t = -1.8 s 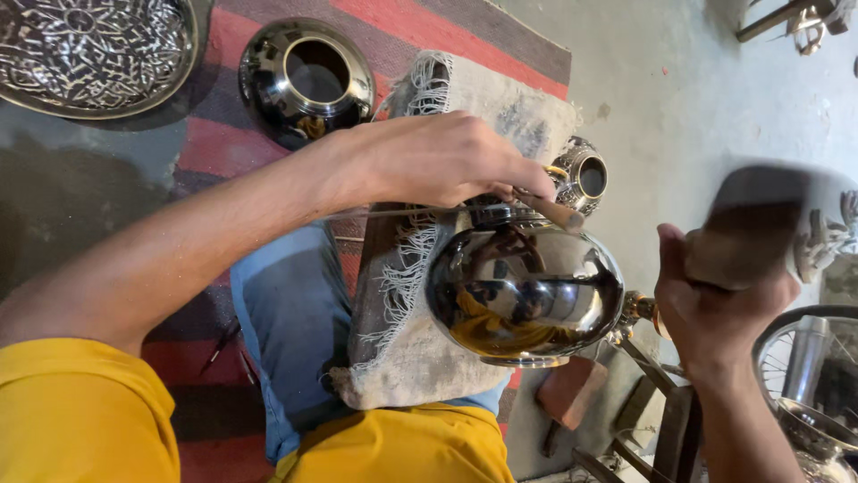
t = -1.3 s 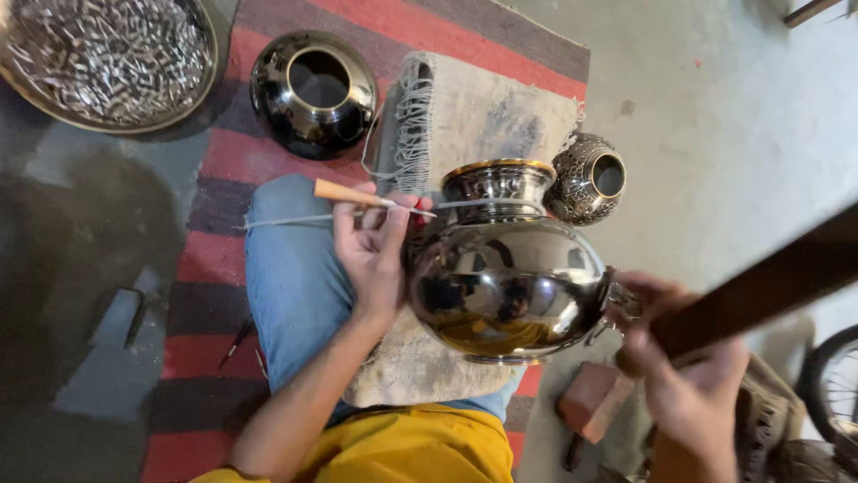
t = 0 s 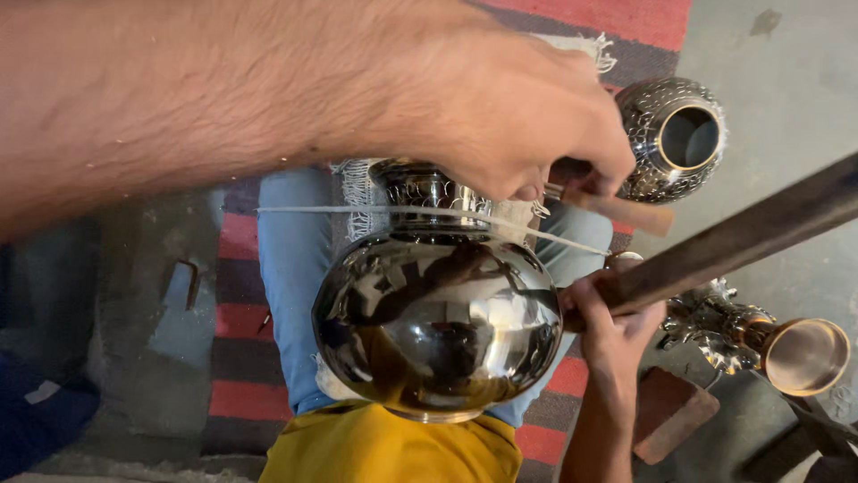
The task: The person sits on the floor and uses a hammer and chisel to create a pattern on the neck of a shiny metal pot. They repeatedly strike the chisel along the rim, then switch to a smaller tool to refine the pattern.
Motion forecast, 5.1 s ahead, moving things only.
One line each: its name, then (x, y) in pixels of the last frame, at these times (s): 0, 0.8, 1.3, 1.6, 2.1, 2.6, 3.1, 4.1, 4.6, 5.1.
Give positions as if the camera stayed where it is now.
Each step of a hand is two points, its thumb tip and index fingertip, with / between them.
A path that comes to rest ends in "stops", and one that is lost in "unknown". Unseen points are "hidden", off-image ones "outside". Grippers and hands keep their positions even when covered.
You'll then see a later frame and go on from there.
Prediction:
small chisel with wooden handle: (603, 205) (596, 221) (594, 222) (596, 218) (597, 218) (599, 212) (590, 208) (574, 190) (551, 210) (543, 184)
dark wooden striking stick: (717, 246) (733, 263) (738, 302) (731, 315) (743, 291) (773, 291) (813, 301) (817, 317) (813, 273) (846, 303)
left hand: (514, 187)/(577, 179) (417, 192)/(474, 187) (415, 189)/(473, 184) (421, 191)/(480, 186) (439, 198)/(501, 189) (456, 188)/(521, 175) (470, 189)/(538, 172) (485, 169)/(557, 143) (477, 185)/(543, 158) (470, 175)/(542, 145)
right hand: (582, 277)/(600, 279) (602, 262)/(605, 278) (625, 269)/(650, 281) (621, 268)/(649, 283) (616, 269)/(660, 269) (653, 273)/(706, 266) (700, 278)/(720, 281) (710, 267)/(718, 278) (686, 268)/(699, 256) (739, 271)/(745, 276)

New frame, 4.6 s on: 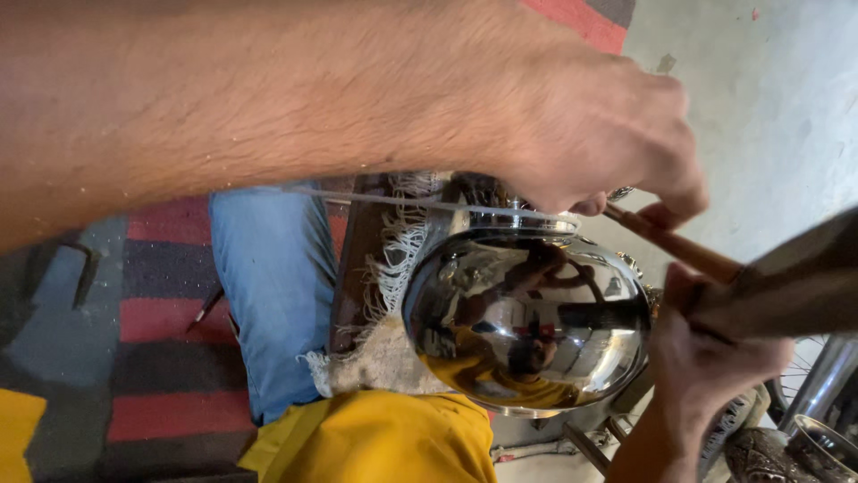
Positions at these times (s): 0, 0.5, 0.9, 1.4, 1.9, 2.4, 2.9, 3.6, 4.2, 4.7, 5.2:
small chisel with wooden handle: (666, 240) (668, 220) (630, 244) (649, 216) (650, 209) (628, 222) (611, 214) (357, 171) (555, 201) (721, 103) (662, 221)
dark wooden striking stick: (784, 284) (808, 305) (787, 274) (853, 293) outside outside outside (828, 291) (588, 301) (620, 269) (659, 250)
large shiny pot with engraved neck: (527, 311) (527, 311) (527, 311) (527, 311) (527, 311) (527, 311) (527, 311) (518, 307) (513, 288) (530, 306) (530, 306)
left hand: (584, 208)/(658, 197) (583, 200)/(664, 187) (564, 200)/(628, 211) (571, 202)/(649, 185) (576, 201)/(659, 183) (555, 197)/(642, 187) (536, 188)/(592, 180) (406, 195)/(374, 150) (604, 271)/(586, 185) (664, 176)/(718, 105) (609, 208)/(644, 213)
right hand: (690, 275)/(707, 268) (733, 280)/(745, 285) (707, 280)/(737, 281) (763, 258)/(787, 263) (758, 285)/(788, 288) (752, 282)/(760, 288) (784, 257)/(807, 278) (658, 318)/(662, 297) (518, 329)/(523, 308) (541, 309)/(550, 297) (562, 276)/(568, 284)

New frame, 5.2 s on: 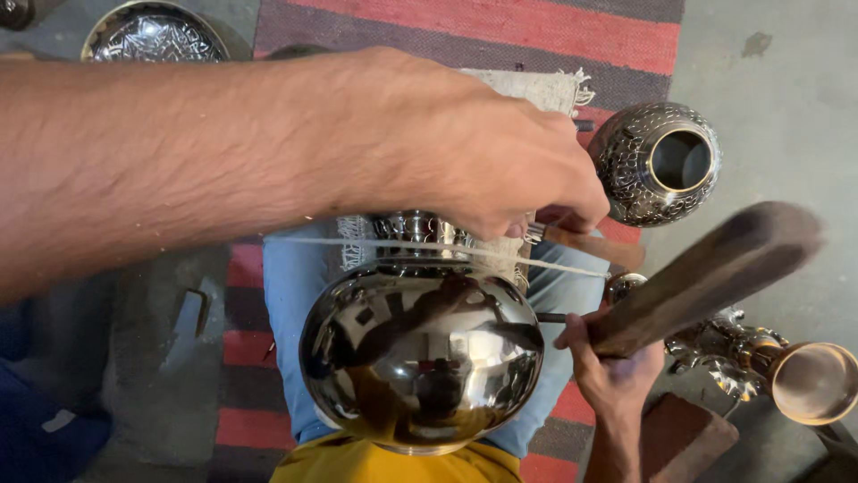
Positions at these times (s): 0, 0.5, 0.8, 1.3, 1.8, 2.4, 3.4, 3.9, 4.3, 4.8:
small chisel with wooden handle: (579, 241) (578, 244) (573, 261) (566, 247) (555, 259) (562, 234) (550, 237) (534, 246) (529, 225) (519, 242)
dark wooden striking stick: (700, 279) (682, 255) (698, 294) (692, 324) (685, 342) (722, 287) (755, 331) (749, 333) (786, 302) (738, 335)
left hand: (504, 232)/(561, 234) (491, 220)/(552, 230) (500, 237)/(568, 255) (438, 233)/(513, 238) (387, 226)/(450, 222) (384, 222)/(439, 209) (448, 213)/(508, 203) (455, 218)/(515, 204) (452, 217)/(518, 191) (454, 220)/(521, 209)
right hand: (572, 316)/(577, 325) (560, 300)/(576, 310) (557, 291)/(575, 308) (578, 294)/(590, 310) (573, 286)/(585, 308) (613, 285)/(671, 276) (646, 280)/(692, 288) (630, 286)/(671, 292) (668, 271)/(704, 274) (631, 279)/(650, 274)

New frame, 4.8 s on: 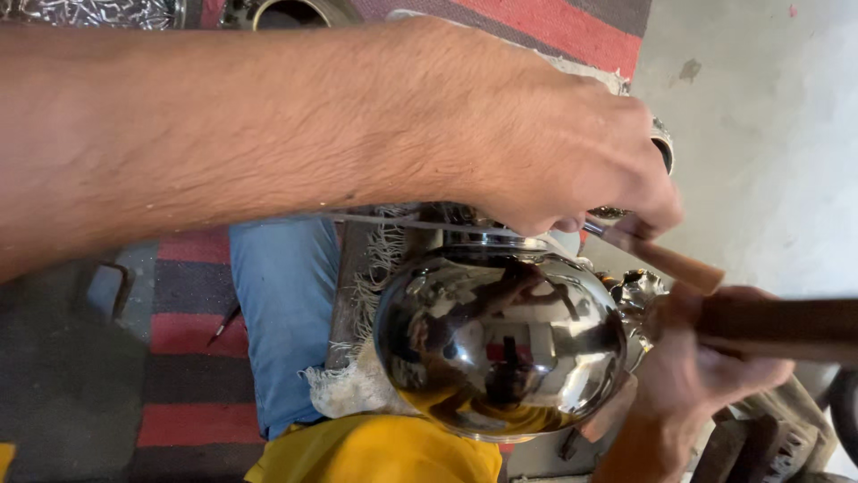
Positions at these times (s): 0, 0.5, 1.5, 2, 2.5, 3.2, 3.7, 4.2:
small chisel with wooden handle: (650, 252) (652, 241) (624, 244) (611, 229) (593, 240) (334, 166) (686, 114) (685, 245)
dark wooden striking stick: (775, 329) (810, 342) (832, 257) outside outside (790, 426) (742, 270) (744, 303)
left hand: (577, 224)/(649, 221) (561, 217)/(643, 205) (544, 221)/(630, 216) (534, 219)/(605, 199) (511, 222)/(586, 214) (387, 198)/(348, 142) (596, 177)/(675, 103) (590, 210)/(658, 198)
right hand: (681, 280)/(698, 277) (703, 291)/(740, 297) (737, 299)/(757, 304) (771, 286)/(803, 315) (747, 292)/(785, 307) (646, 415)/(649, 387) (621, 317)/(627, 304) (657, 300)/(682, 294)

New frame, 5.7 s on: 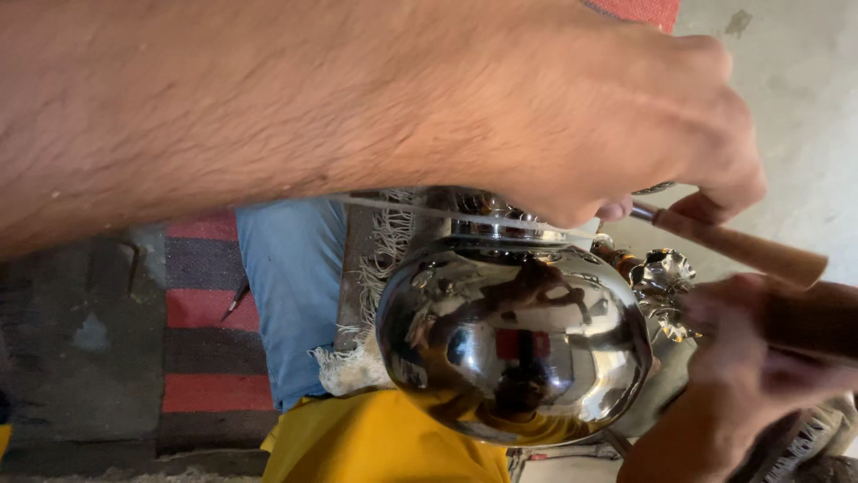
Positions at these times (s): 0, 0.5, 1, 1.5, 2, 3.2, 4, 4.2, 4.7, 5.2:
small chisel with wooden handle: (721, 241) (709, 251) (694, 248) (670, 239) (657, 253) (280, 211) outside (276, 372) (280, 357) (30, 334)
dark wooden striking stick: (807, 322) (806, 323) (826, 337) outside (844, 340) (550, 361) hidden hidden hidden hidden
large shiny pot with engraved neck: (513, 330) (513, 330) (513, 330) (513, 330) (513, 330) (513, 330) (513, 330) (513, 330) (463, 296) (126, 204)
white cord: (463, 216) (463, 216) (463, 216) (463, 216) (463, 216) (457, 186) outside (481, 399) (478, 386) (476, 375)
left hand: (617, 214)/(707, 208) (597, 223)/(683, 213) (596, 228)/(686, 210) (579, 230)/(676, 199) (563, 206)/(657, 210) (303, 196)/(295, 187) outside (276, 389)/(279, 372) (428, 407)/(316, 322) (101, 260)/(28, 255)
right hand: (727, 274)/(743, 285) (746, 282)/(772, 281) (750, 275)/(769, 287) (790, 301)/(784, 316) (781, 290)/(782, 292) (560, 334)/(553, 343) (641, 301)/(629, 282) (623, 397)/(645, 303) (506, 467)/(651, 331) (616, 306)/(618, 291)

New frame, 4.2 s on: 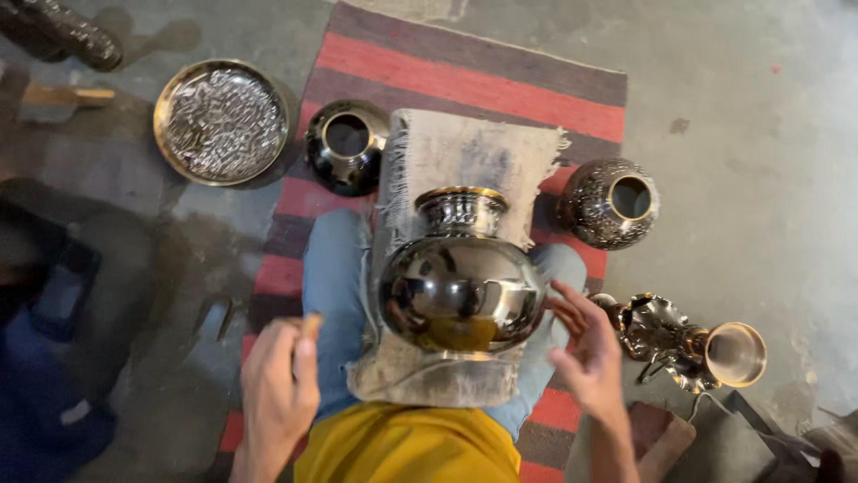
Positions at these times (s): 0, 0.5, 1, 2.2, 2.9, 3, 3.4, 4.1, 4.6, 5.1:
small chisel with wooden handle: (310, 330) (312, 303) (181, 310) (252, 257) (377, 207) (390, 162) outside (303, 25) (367, 133) (427, 233)
large shiny pot with engraved neck: (461, 282) (423, 276) (237, 254) stops
white cord: (449, 365) (451, 362) (453, 360) (445, 252) (460, 213) (471, 177) outside (455, 164) stops
cloth-covered wooden stool: (456, 255) (456, 255) (456, 255) (456, 255) (452, 258) (461, 229) (522, 23) (501, 36) stops
small plain glossy black pot: (349, 148) (349, 148) (349, 148) (349, 148) (349, 148) (349, 148) (349, 148) (349, 148) (354, 147) (422, 263)
left hand: (309, 339)/(312, 332) (402, 350)/(333, 282) (228, 263)/(188, 271) (288, 249)/(270, 261) (438, 223)/(381, 185) (452, 179)/(395, 147) outside (368, 46)/(330, 4) (385, 207)/(371, 145) (465, 289)/(429, 243)
right hand: (549, 354)/(565, 291) (441, 367)/(505, 258) (553, 302)/(555, 293) (674, 227)/(682, 222) (512, 204)/(512, 196) (524, 169)/(522, 165) outside (600, 59)/(609, 55) (505, 283)/(510, 276) (573, 314)/(574, 315)

